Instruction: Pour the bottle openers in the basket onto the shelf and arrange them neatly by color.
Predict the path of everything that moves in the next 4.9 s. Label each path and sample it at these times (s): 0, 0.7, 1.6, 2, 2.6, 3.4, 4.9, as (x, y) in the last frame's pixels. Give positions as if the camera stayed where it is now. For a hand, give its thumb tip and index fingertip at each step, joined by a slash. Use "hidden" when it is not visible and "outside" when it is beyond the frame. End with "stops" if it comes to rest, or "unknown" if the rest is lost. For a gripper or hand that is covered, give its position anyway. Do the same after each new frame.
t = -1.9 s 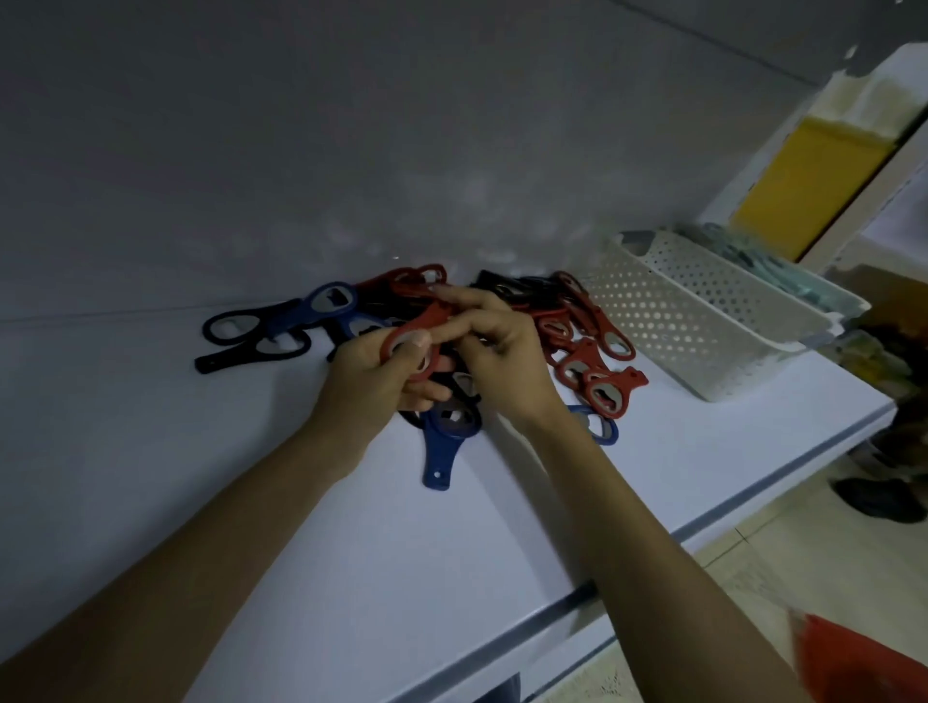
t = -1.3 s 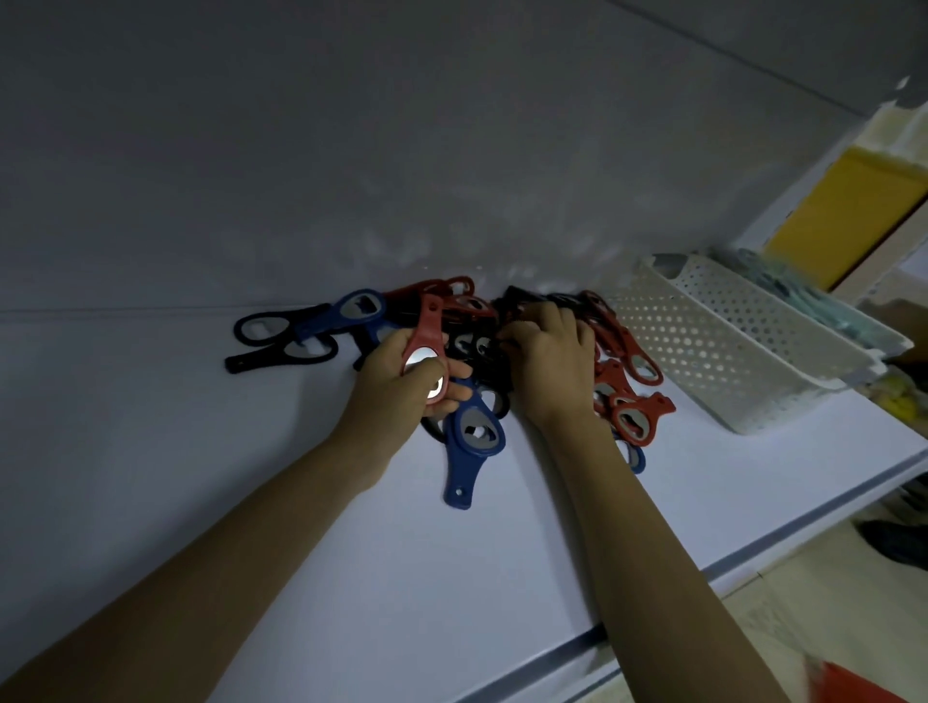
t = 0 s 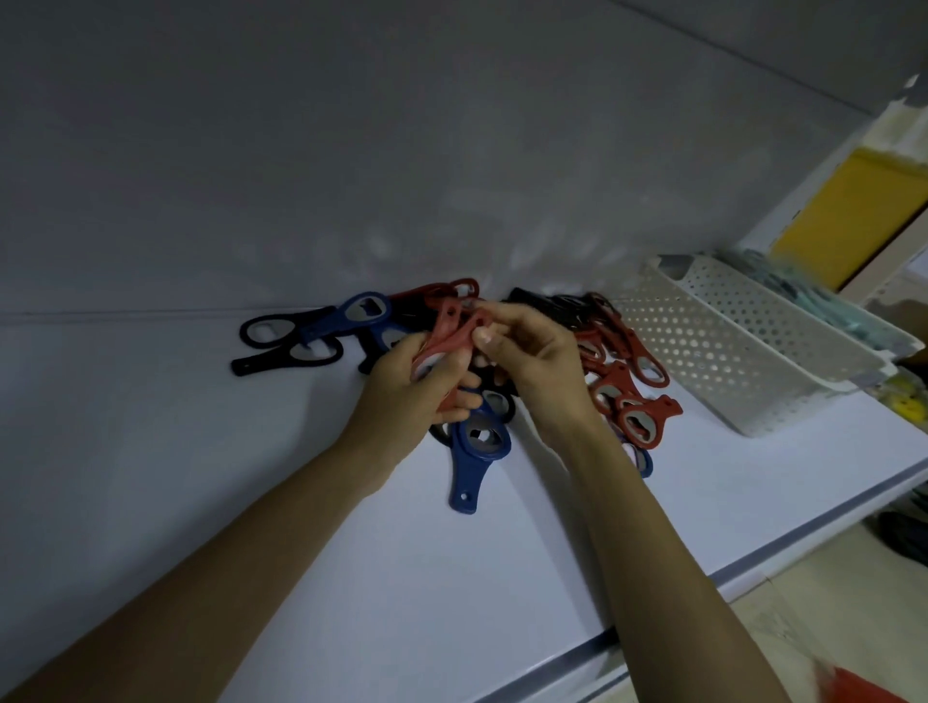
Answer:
stack of red bottle openers: (444, 342) (428, 347) (404, 341) (399, 325) (391, 334) (398, 318) (165, 385)
left hand: (464, 344)/(468, 339) (442, 357)/(454, 329) (415, 332)/(424, 312) (421, 337)/(425, 314) (409, 334)/(402, 303) (425, 332)/(421, 296) (47, 371)/(131, 365)
right hand: (479, 332)/(480, 313) (510, 358)/(527, 355) (471, 305)/(468, 284) (490, 291)/(476, 280) (432, 311)/(419, 300) (429, 327)/(433, 344) (69, 346)/(83, 369)

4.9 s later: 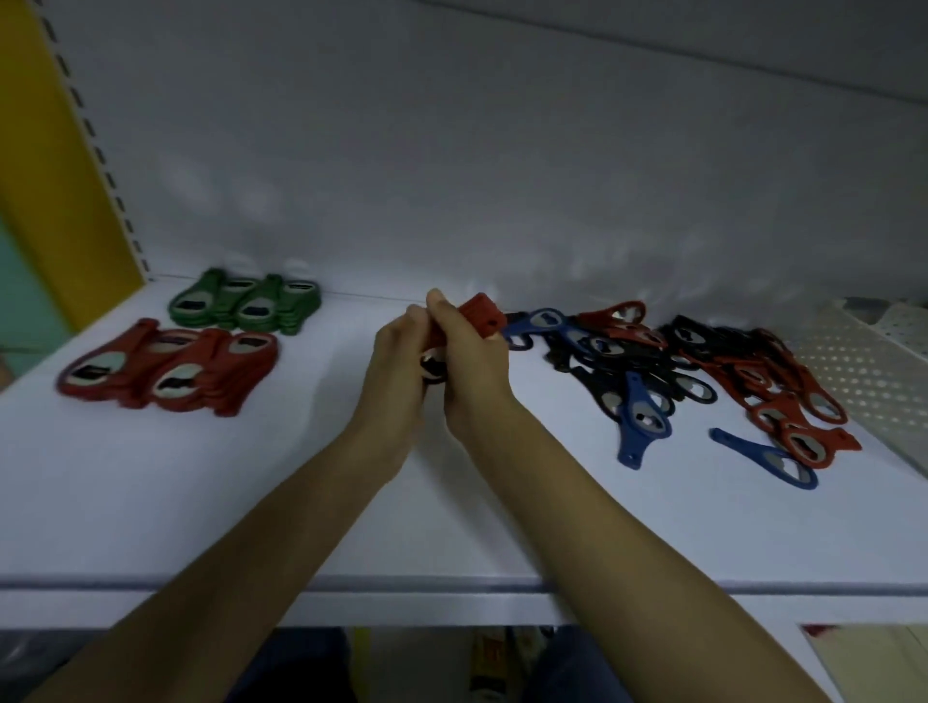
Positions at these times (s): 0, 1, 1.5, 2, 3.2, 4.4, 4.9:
stack of red bottle openers: (461, 330) (288, 367) (275, 375) (269, 381) hidden hidden hidden
stack of red bottle openers: hidden hidden hidden hidden (792, 410) (686, 339) (688, 342)
left hand: (418, 310)/(444, 317) (296, 399)/(271, 327) (285, 397)/(274, 345) (293, 398)/(279, 342) (748, 447)/(737, 411) (691, 355)/(711, 356) (712, 349)/(712, 373)
right hand: (425, 300)/(425, 315) (282, 348)/(308, 371) (289, 357)/(307, 377) (294, 346)/(313, 365) (776, 408)/(779, 423) (801, 407)/(789, 432) (706, 388)/(696, 369)

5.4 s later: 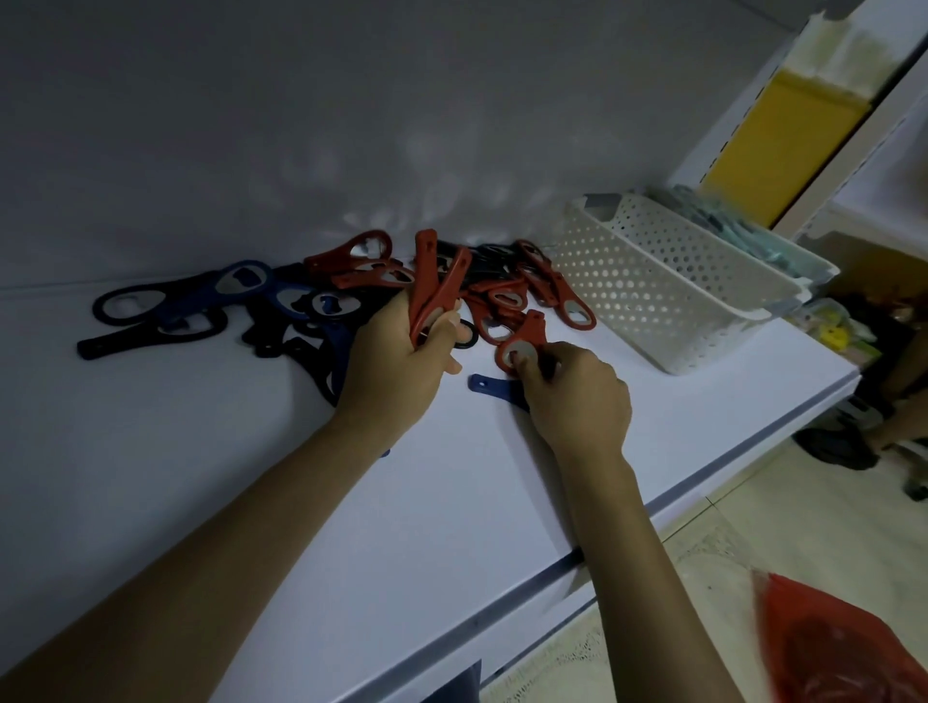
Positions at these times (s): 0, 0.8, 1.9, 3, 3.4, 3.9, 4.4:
stack of red bottle openers: (432, 290) (449, 298) (428, 296) (411, 273) (383, 277) (441, 285) (20, 360)
left hand: (446, 313)/(456, 301) (467, 321)/(469, 310) (452, 309)/(452, 318) (419, 263)/(458, 282) (422, 273)/(425, 275) (460, 311)/(438, 265) outside/(32, 268)
right hand: (528, 347)/(535, 369) (504, 334)/(514, 347) (484, 362)/(449, 351) (464, 295)/(446, 268) (435, 305)/(438, 272) (386, 262)/(397, 224) outside

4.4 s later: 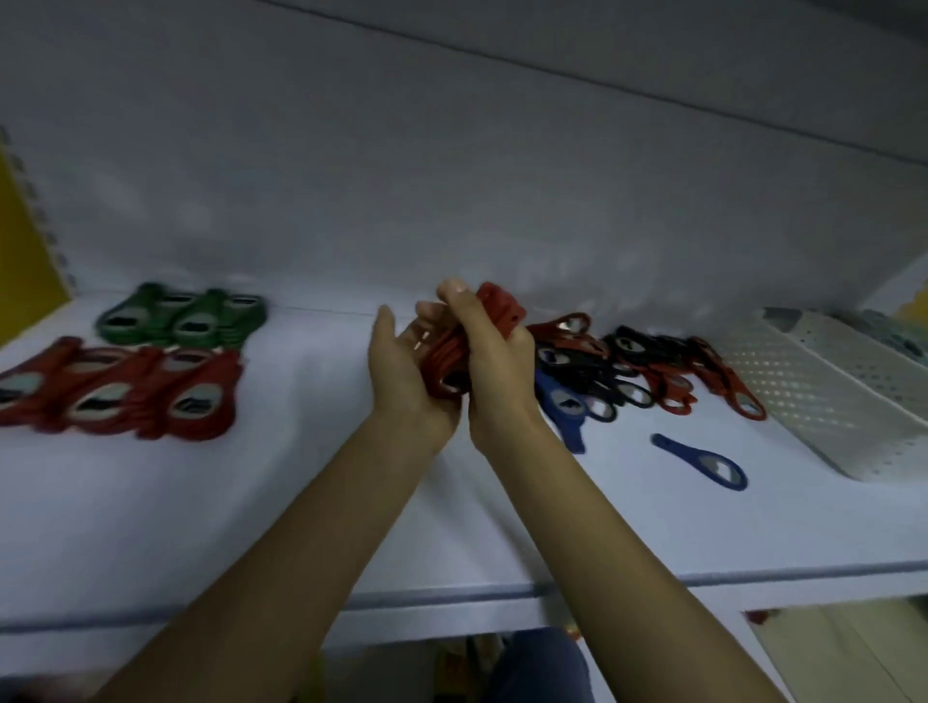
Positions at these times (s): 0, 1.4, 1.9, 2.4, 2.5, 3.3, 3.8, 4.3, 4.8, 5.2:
stack of red bottle openers: (464, 342) (305, 375) (279, 389) (275, 394) (276, 394) (245, 391) stops
stack of red bottle openers: hidden hidden hidden hidden hidden hidden (656, 380) (601, 375) (537, 324) (513, 313)
left hand: (392, 308)/(456, 305) (208, 372)/(220, 375) unknown
right hand: (443, 289)/(434, 301) (259, 358)/(290, 373) (272, 363)/(271, 384) (270, 379)/(266, 410) (270, 378)/(269, 411) (583, 420)/(574, 409) (652, 388)/(659, 383) (622, 346)/(620, 362) (595, 353)/(590, 325) (627, 316)/(614, 321)

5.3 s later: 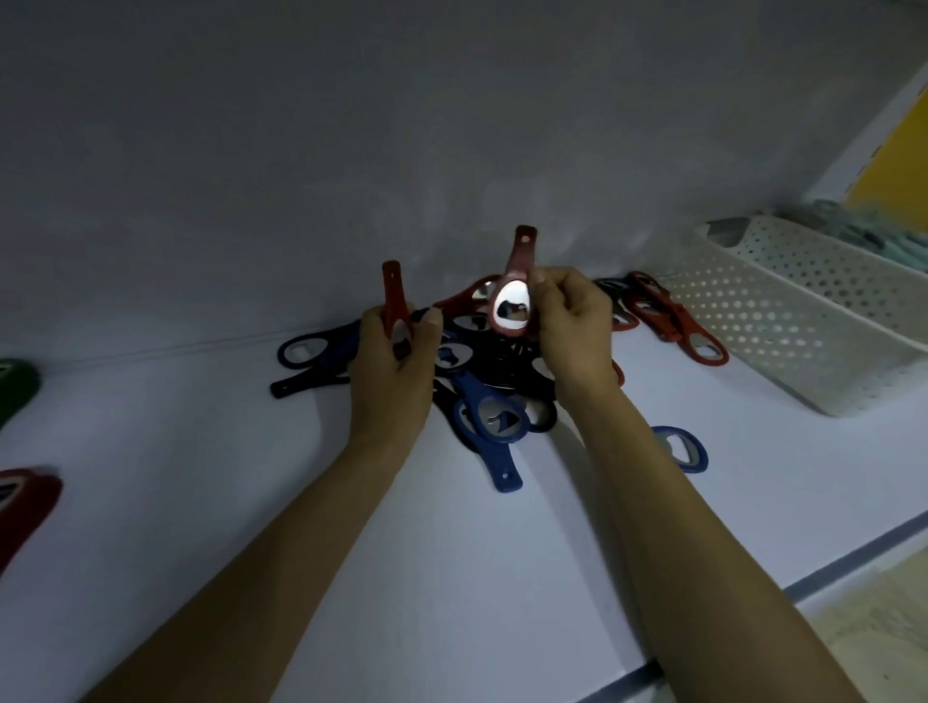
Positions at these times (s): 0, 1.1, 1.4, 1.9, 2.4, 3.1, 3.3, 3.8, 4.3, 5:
stack of red bottle openers: (396, 306) (350, 308) (363, 308) (381, 311) (408, 308) (475, 331) (479, 337) (476, 345) (510, 339) (303, 403)
red bottle opener: hidden hidden hidden hidden hidden hidden hidden (556, 342) (600, 378) (600, 378)
blue bottle opener: (339, 348) (294, 375) (295, 374) (304, 383) stops
left hand: (435, 310)/(426, 310) (368, 312)/(371, 298) (383, 311)/(390, 298) (408, 318)/(398, 300) (436, 322)/(408, 282) (490, 327)/(474, 307) (500, 344)/(484, 310) (474, 311)/(484, 316) (528, 363)/(503, 321) (303, 370)/(330, 341)
right hand: (539, 275)/(522, 280) (493, 324)/(486, 312) (527, 299)/(518, 301) (473, 285)/(474, 313) (497, 289)/(491, 282) (547, 310)/(543, 353) (598, 358)/(580, 349) (592, 296)/(578, 300) (479, 327)/(483, 343) (274, 323)/(262, 308)

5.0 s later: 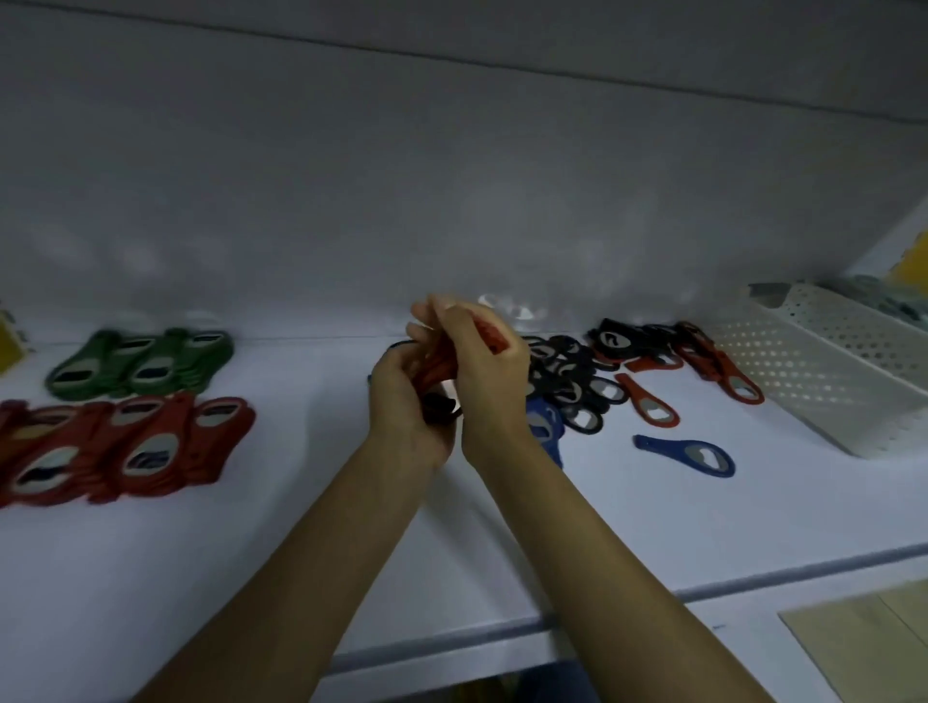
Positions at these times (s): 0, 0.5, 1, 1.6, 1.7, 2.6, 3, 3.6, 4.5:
stack of red bottle openers: (452, 357) (343, 384) (271, 383) (238, 444) (231, 443) (244, 444) (249, 445) hidden hidden
red bottle opener: (648, 401) (648, 401) (648, 401) (648, 401) (648, 401) (648, 401) (648, 401) (640, 385) (574, 331)
left hand: (433, 350)/(453, 333) (319, 365)/(344, 348) (287, 399)/(292, 375) (247, 468)/(217, 422) (251, 469)/(217, 422) (380, 456)/(355, 365) (657, 461)/(623, 391) (640, 378)/(625, 382) (590, 337)/(603, 335)
right hand: (434, 311)/(429, 301) (343, 330)/(328, 328) (297, 357)/(295, 340) (252, 410)/(291, 431) (267, 408)/(286, 430) (400, 366)/(393, 369) (682, 408)/(675, 404) (665, 377)/(660, 382) (622, 368)/(617, 369)

